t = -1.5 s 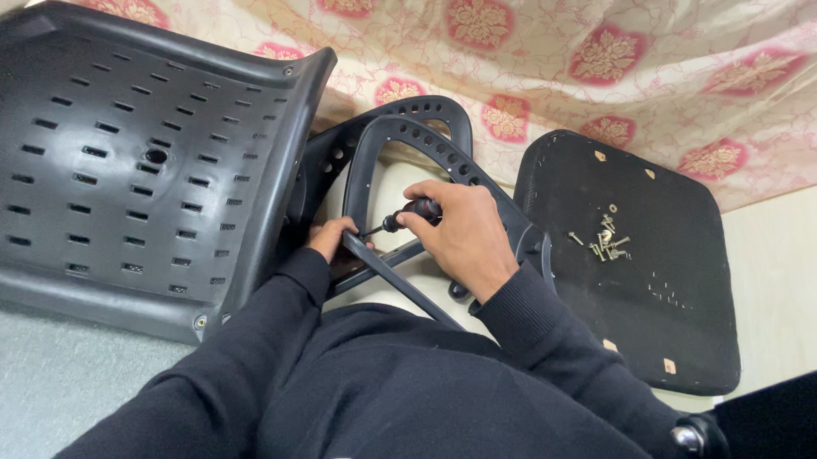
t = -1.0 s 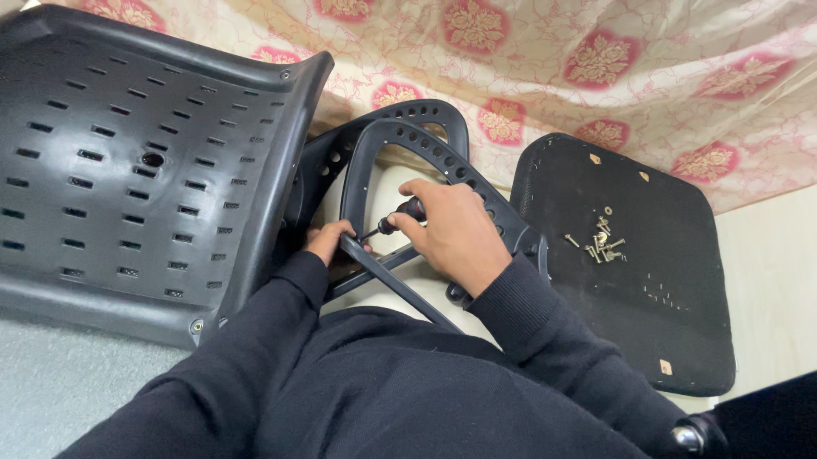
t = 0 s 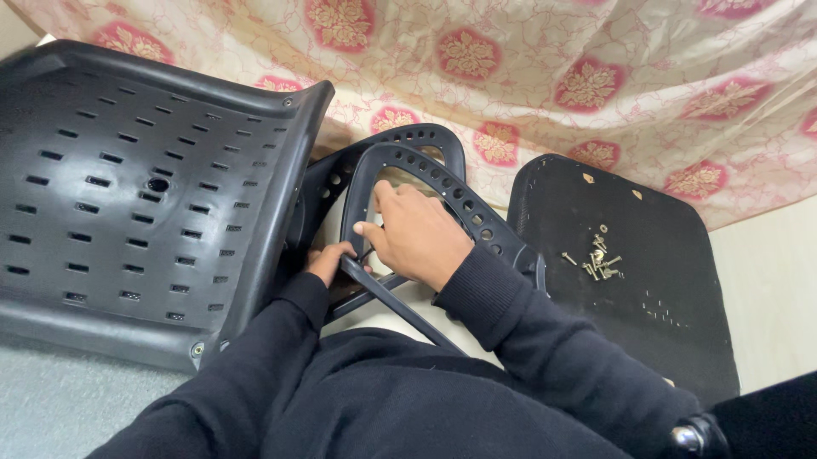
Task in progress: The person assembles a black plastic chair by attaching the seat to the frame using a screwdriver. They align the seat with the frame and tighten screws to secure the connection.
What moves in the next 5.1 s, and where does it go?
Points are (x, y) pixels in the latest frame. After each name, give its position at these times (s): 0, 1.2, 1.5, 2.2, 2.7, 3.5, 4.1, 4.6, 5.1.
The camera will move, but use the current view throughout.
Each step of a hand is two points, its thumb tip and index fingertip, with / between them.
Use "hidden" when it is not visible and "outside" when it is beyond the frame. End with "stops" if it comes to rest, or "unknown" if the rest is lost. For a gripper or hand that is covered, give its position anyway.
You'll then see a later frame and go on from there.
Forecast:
screwdriver with black and red handle: (371, 240) (381, 219) (384, 217) (394, 226) (389, 231) (387, 232) stops
right hand: (362, 226)/(386, 208) (364, 225)/(378, 206) (381, 229)/(381, 198) (384, 230)/(391, 188) (377, 229)/(390, 212) (371, 229)/(395, 219) (382, 229)/(381, 210) (375, 228)/(382, 199) (376, 229)/(387, 212)

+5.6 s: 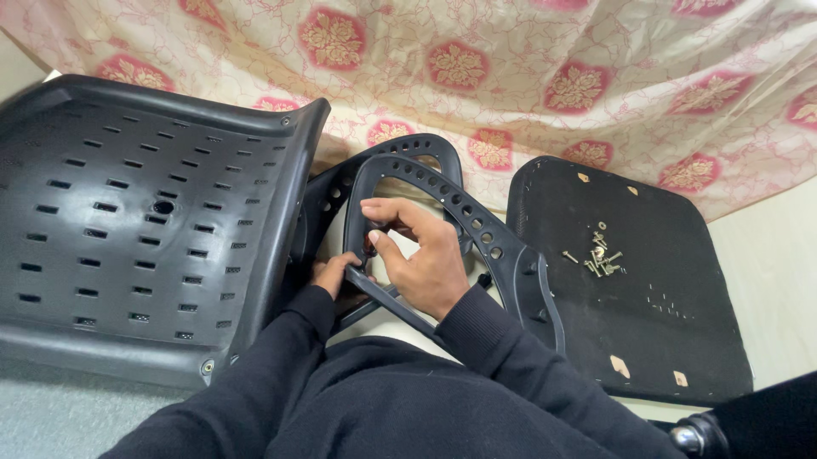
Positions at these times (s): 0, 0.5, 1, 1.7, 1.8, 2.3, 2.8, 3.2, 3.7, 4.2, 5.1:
right hand: (375, 237)/(368, 210) (369, 243)/(365, 225) (365, 240)/(371, 205) (373, 236)/(373, 217) (374, 233)/(366, 217) (367, 242)/(374, 221) (379, 234)/(367, 213) (364, 243)/(373, 230) (384, 233)/(377, 206) (371, 241)/(370, 222) (365, 249)/(367, 230)

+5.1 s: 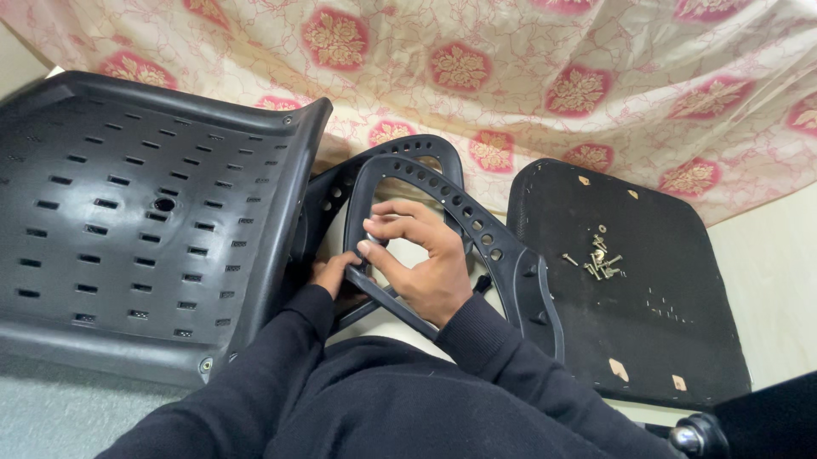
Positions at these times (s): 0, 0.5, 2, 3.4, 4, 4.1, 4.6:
right hand: (367, 250)/(369, 232) (378, 240)/(367, 227) (385, 233)/(379, 207) (373, 241)/(378, 226) (377, 237)/(373, 210) (379, 238)/(372, 219) (375, 240)/(375, 227)

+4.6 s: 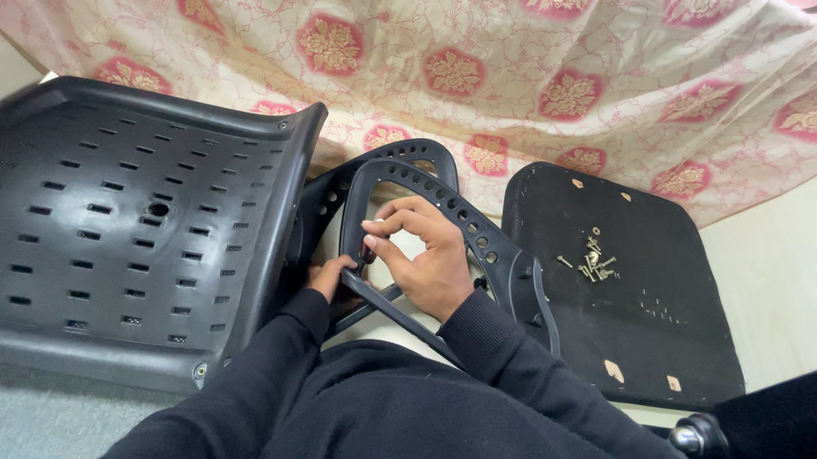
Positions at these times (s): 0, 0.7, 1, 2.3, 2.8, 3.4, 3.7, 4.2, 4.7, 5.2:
right hand: (371, 243)/(370, 231) (360, 249)/(375, 235) (367, 241)/(360, 223) (370, 243)/(371, 227) (377, 242)/(363, 226) (375, 237)/(382, 228) (380, 239)/(385, 215) (378, 239)/(384, 229) (384, 240)/(381, 223) (373, 242)/(384, 238)

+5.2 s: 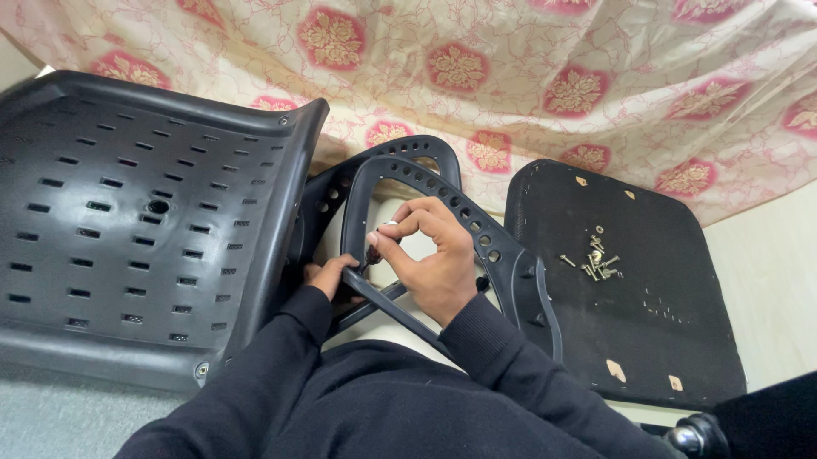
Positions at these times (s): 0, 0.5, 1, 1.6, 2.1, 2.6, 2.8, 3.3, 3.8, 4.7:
right hand: (376, 239)/(387, 235) (379, 238)/(368, 214) (372, 243)/(367, 217) (362, 245)/(366, 235) (374, 235)/(380, 206) (361, 243)/(365, 230) (368, 242)/(369, 214) (363, 249)/(360, 228) (360, 250)/(363, 234) (363, 243)/(370, 232)

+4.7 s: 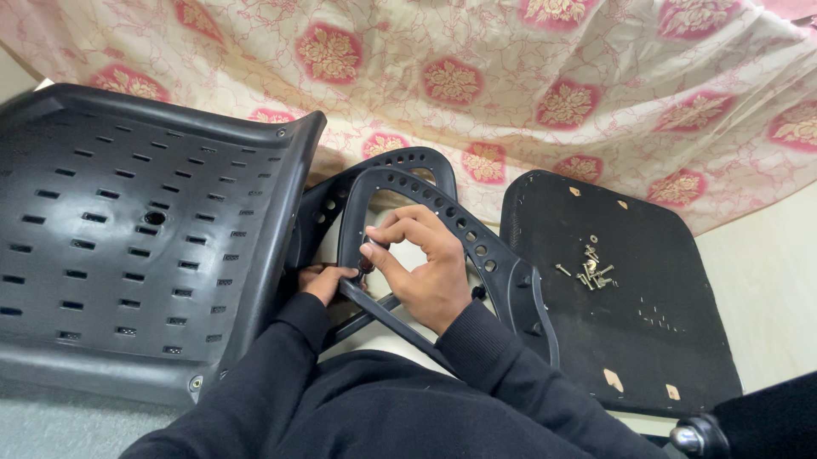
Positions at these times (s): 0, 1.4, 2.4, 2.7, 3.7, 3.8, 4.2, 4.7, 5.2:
right hand: (367, 251)/(374, 240) (373, 246)/(369, 224) (381, 248)/(385, 229) (383, 245)/(384, 228) (366, 252)/(373, 239) (373, 250)/(376, 239) (381, 243)/(371, 227) (384, 246)/(377, 222) (376, 250)/(372, 224)

